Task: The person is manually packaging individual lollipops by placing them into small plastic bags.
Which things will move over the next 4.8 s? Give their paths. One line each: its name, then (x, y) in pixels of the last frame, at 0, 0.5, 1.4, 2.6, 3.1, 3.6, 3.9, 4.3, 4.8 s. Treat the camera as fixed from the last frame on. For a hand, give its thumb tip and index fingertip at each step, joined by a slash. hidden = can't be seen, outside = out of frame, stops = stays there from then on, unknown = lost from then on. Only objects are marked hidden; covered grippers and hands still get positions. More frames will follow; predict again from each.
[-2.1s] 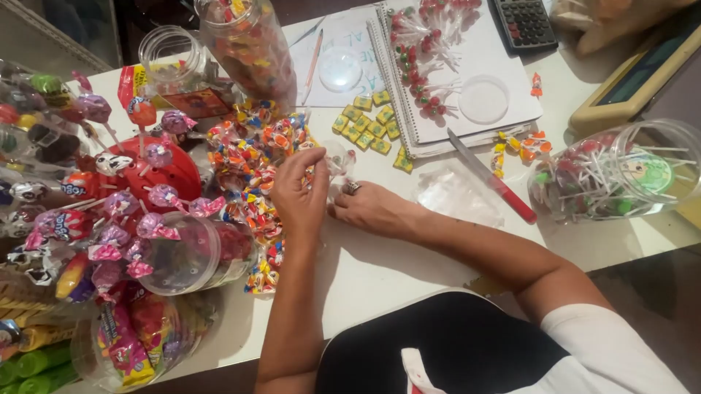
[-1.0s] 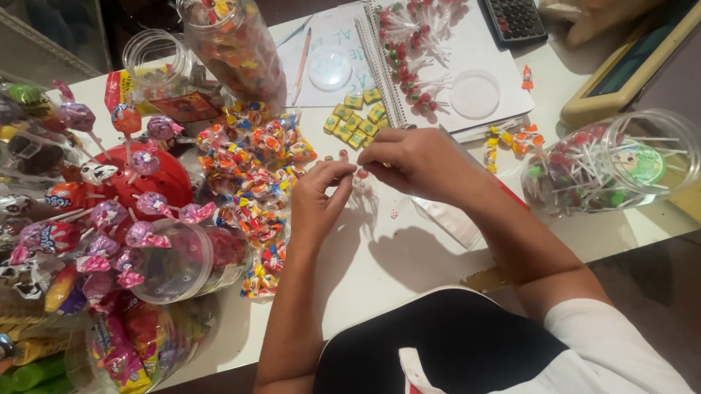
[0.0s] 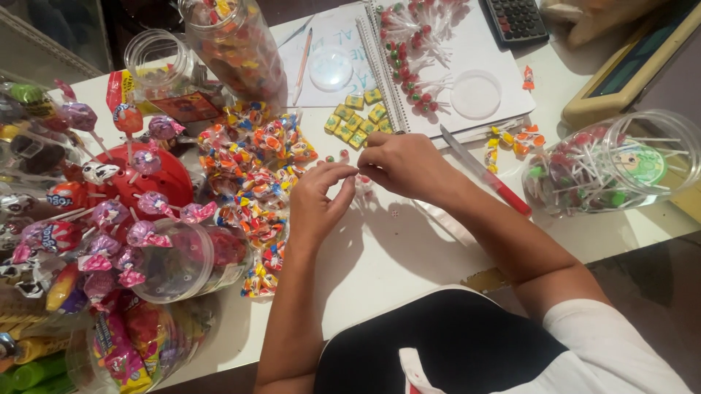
small clear bag of mini lollipops: (358, 181) (358, 182) (351, 175) (327, 170) (361, 183) stops
left hand: (353, 176)/(361, 171) (346, 176)/(353, 165) (345, 176)/(352, 168) (310, 162)/(316, 152) (348, 174)/(358, 166) stops
right hand: (360, 167)/(375, 168) (366, 170)/(373, 172) (356, 179)/(368, 186) (371, 178)/(371, 177) (378, 166)/(370, 163) (362, 172)/(359, 170) (363, 172)/(365, 171) (359, 170)/(367, 172) (356, 173)/(364, 173)

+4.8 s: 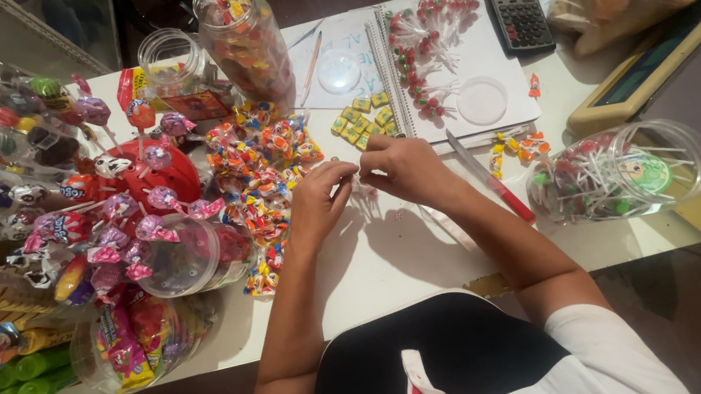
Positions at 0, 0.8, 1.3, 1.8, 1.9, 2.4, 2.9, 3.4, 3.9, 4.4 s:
small clear bag of mini lollipops: (361, 185) (360, 186) (361, 187) (361, 184) (361, 184) (352, 179) (352, 176) (350, 175) (345, 176) (353, 173)
left hand: (349, 177)/(360, 170) (350, 177)/(360, 171) (349, 179)/(358, 171) (345, 178)/(355, 168) (344, 176)/(355, 165) (337, 170)/(343, 161) (336, 169)/(344, 159) (337, 170)/(343, 159) (331, 167)/(337, 159) (337, 169)/(342, 157)
right hand: (362, 176)/(371, 176) (365, 174)/(373, 173) (363, 173)/(372, 172) (362, 171)/(371, 170) (364, 169)/(372, 169) (361, 184)/(365, 180) (346, 210)/(346, 212) (346, 207)/(346, 215) (338, 231)/(328, 228) (369, 151)/(360, 145)

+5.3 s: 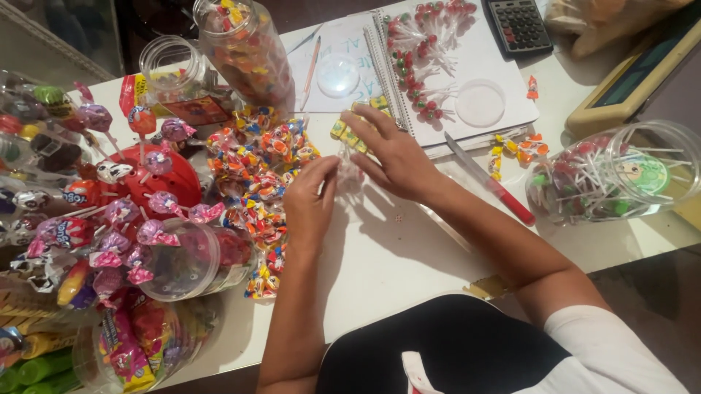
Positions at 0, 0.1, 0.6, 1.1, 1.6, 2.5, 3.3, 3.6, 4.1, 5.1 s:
small clear bag of mini lollipops: (348, 173) (340, 169) (327, 168) (339, 171) (349, 172) (350, 178) (350, 179) (347, 179) (357, 181) (357, 178)
left hand: (333, 171)/(341, 159) (323, 169)/(327, 156) (309, 165)/(310, 153) (323, 169)/(331, 157) (334, 169)/(344, 159) (334, 170)/(344, 162) (333, 173)/(344, 161) (330, 174)/(340, 162) (335, 178)/(340, 164) (333, 170)/(338, 160)
right hand: (353, 153)/(340, 115) (362, 146)/(349, 107) (357, 177)/(354, 185) (361, 169)/(356, 161) (361, 152)/(349, 148) (352, 156)/(354, 152) (350, 165)/(351, 166) (353, 158)/(343, 156) (547, 143)/(539, 132) outside

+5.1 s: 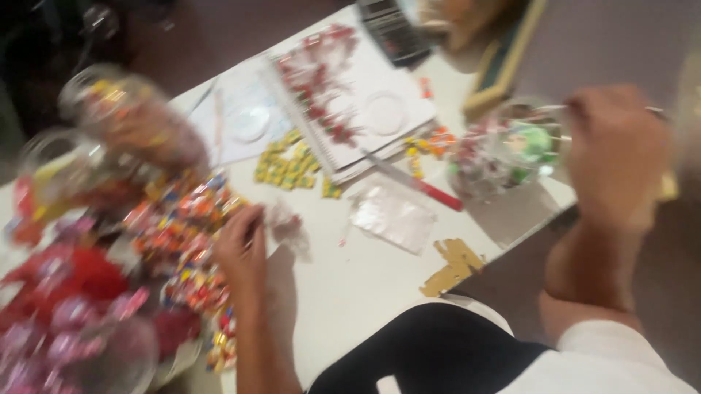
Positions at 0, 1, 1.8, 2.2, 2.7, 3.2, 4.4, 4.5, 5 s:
clear lollipop jar with green label: (508, 151) (508, 151) (498, 154) (441, 130) (223, 144) (234, 116) (216, 128) stops
right hand: (575, 110)/(571, 107) (305, 192)/(288, 166) (490, 164)/(501, 164) (475, 138)/(485, 139) (206, 114)/(219, 118) (214, 105)/(226, 110) (197, 134)/(216, 128) (198, 132)/(231, 132) (200, 134)/(205, 141)

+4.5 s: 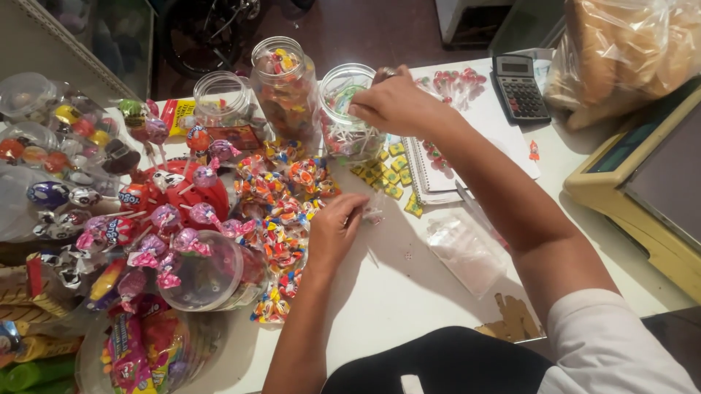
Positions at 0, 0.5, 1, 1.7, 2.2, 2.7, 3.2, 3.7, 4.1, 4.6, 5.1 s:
small clear bag of mini lollipops: (372, 213) (374, 212) (369, 207) (370, 210) (368, 214) (367, 198) (363, 198) (366, 205) (364, 207) (369, 207) (371, 209)
left hand: (361, 210)/(367, 198) (361, 210)/(367, 198) (356, 207)/(361, 196) (356, 210)/(364, 197) (356, 210)/(364, 201) (350, 202)/(356, 193) (350, 197)/(354, 190) (352, 203)/(356, 193) (352, 203)/(339, 193) (355, 199)/(342, 197) (363, 211)/(362, 208)
right hand: (351, 110)/(374, 120) (351, 111)/(349, 119) (415, 93)/(409, 94) (379, 191)/(383, 193) (373, 198)/(364, 197) (373, 202)/(376, 176) (368, 201)/(364, 172) (368, 195)/(355, 187) (363, 197)/(351, 190) (368, 194)/(359, 191) (369, 194)/(361, 191)

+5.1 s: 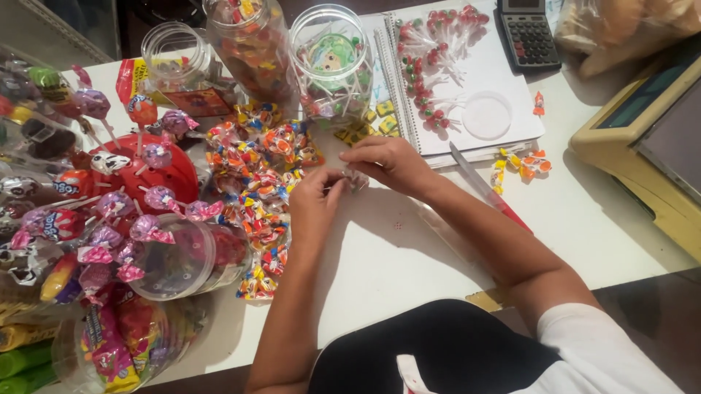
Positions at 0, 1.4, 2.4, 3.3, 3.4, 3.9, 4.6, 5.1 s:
left hand: (345, 181)/(345, 177) (358, 178)/(335, 160) (347, 173)/(344, 164) (349, 177)/(346, 169) (351, 179)/(349, 169) stops
right hand: (352, 162)/(342, 159) (362, 169)/(357, 168) (361, 163)/(360, 163) (367, 175)/(368, 172) (364, 176)/(362, 167) (370, 178)/(368, 176) stops

